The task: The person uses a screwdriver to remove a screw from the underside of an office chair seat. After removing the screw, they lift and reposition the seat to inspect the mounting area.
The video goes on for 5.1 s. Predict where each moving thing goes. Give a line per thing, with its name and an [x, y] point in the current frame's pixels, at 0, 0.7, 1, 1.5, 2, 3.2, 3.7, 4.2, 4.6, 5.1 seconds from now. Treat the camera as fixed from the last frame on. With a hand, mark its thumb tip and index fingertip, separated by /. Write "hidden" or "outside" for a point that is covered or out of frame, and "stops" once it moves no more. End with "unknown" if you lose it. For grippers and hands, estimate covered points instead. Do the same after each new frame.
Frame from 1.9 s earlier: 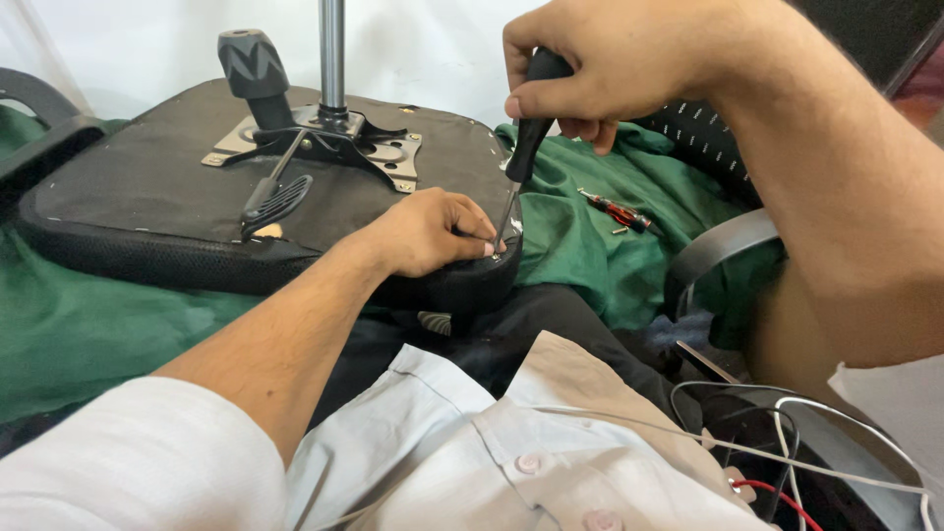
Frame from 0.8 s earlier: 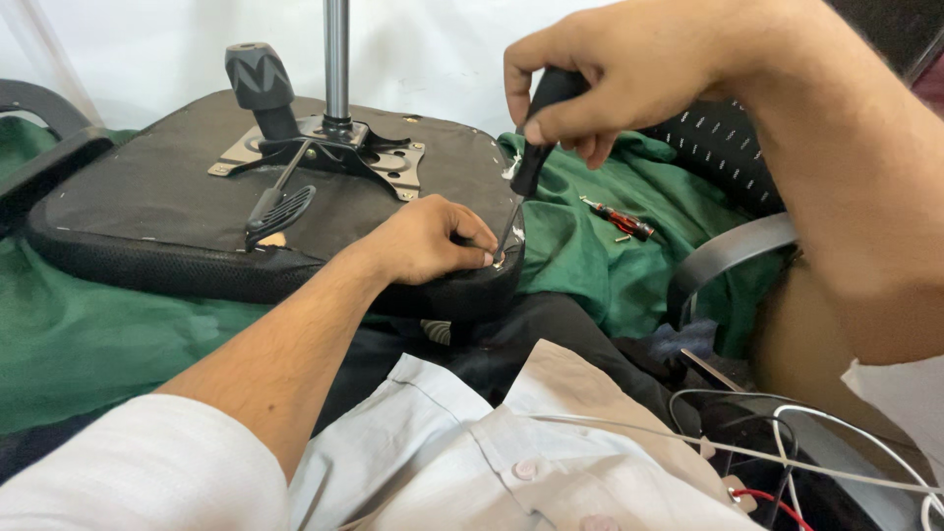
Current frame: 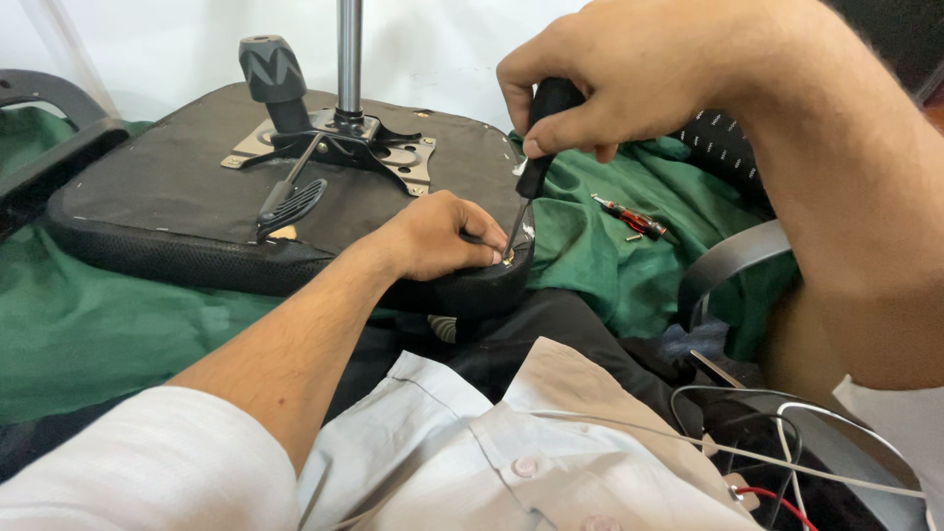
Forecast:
black-handled screwdriver: [537, 165] [537, 166] [535, 164] [539, 169] [537, 167] [543, 171] [537, 165] [565, 116] [583, 86] [609, 209]
left hand: [492, 260]/[498, 251] [495, 262]/[500, 250] [497, 262]/[500, 251] [494, 261]/[500, 250] [492, 259]/[497, 251] [498, 264]/[494, 251] [499, 261]/[497, 249] [507, 289]/[501, 255] [505, 285]/[503, 259] [504, 257]/[501, 251]
right hand: [543, 144]/[543, 121] [523, 117]/[556, 98] [516, 128]/[538, 107] [530, 139]/[543, 121] [534, 146]/[543, 130] [542, 144]/[552, 125] [525, 106]/[566, 105] unknown

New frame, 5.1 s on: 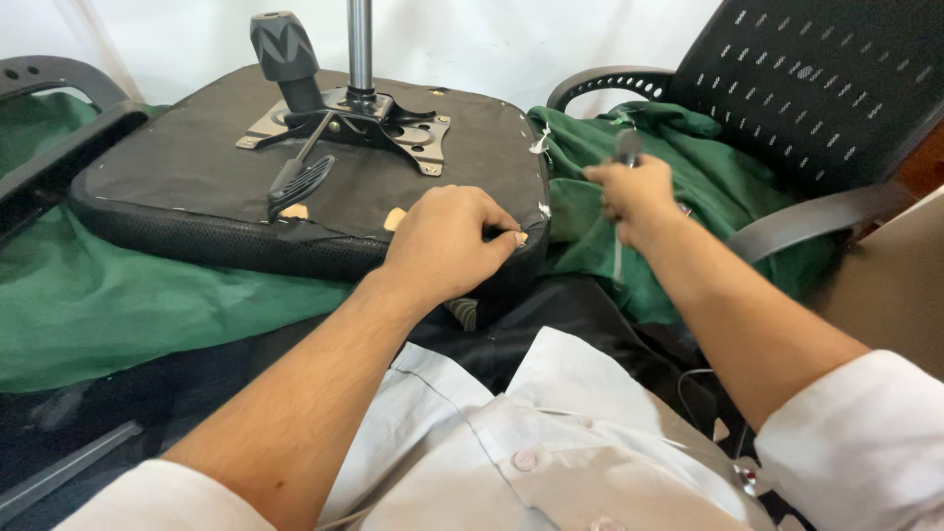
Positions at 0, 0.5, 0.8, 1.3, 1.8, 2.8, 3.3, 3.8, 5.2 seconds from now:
black-handled screwdriver: [624, 189] [570, 222] [629, 195] [605, 191] [596, 181] hidden hidden hidden hidden
black office chair seat with metal mechanism: [311, 173] [311, 173] [311, 173] [311, 173] [311, 173] [318, 173] [311, 173] [317, 173] [364, 171]
left hand: [516, 237]/[513, 231] [518, 223]/[510, 222] [520, 226]/[513, 225] [519, 226]/[512, 226] [508, 224]/[508, 226] [369, 222]/[316, 262] [383, 209]/[349, 267] [369, 203]/[321, 249] [305, 164]/[273, 165]
right hand: [589, 172]/[599, 174] [570, 238]/[563, 213] [606, 189]/[612, 183] [601, 205]/[604, 190] [592, 204]/[595, 186] [517, 172]/[527, 194] [512, 168]/[509, 190] [526, 149]/[505, 176] [532, 171]/[510, 178]

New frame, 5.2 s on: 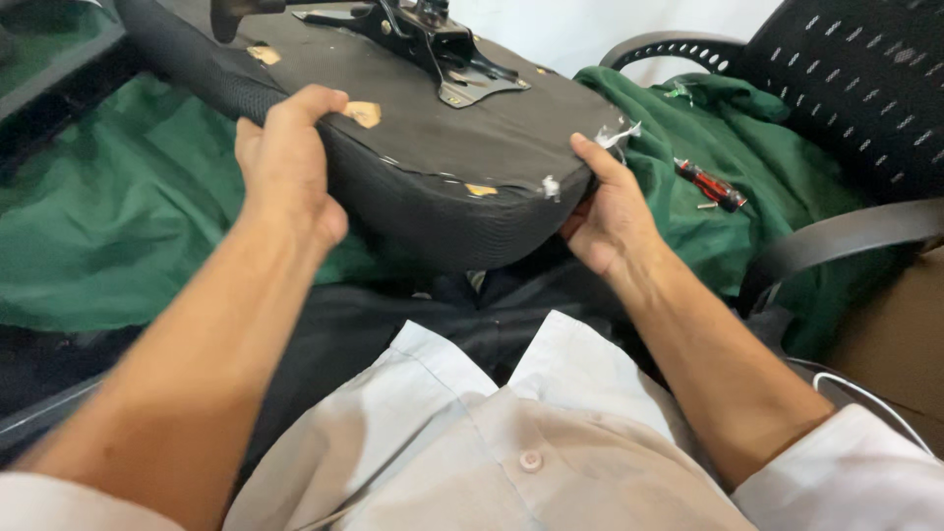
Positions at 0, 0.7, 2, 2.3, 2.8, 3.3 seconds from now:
left hand: [330, 100]/[295, 98] [263, 81]/[265, 90] [251, 104]/[242, 112] [226, 81]/[223, 124] [313, 91]/[293, 84] [317, 7]/[367, 158]
right hand: [578, 138]/[551, 143] [496, 152]/[476, 188] [579, 133]/[571, 151] [584, 133]/[591, 163] [590, 123]/[605, 146] outside/[605, 124]

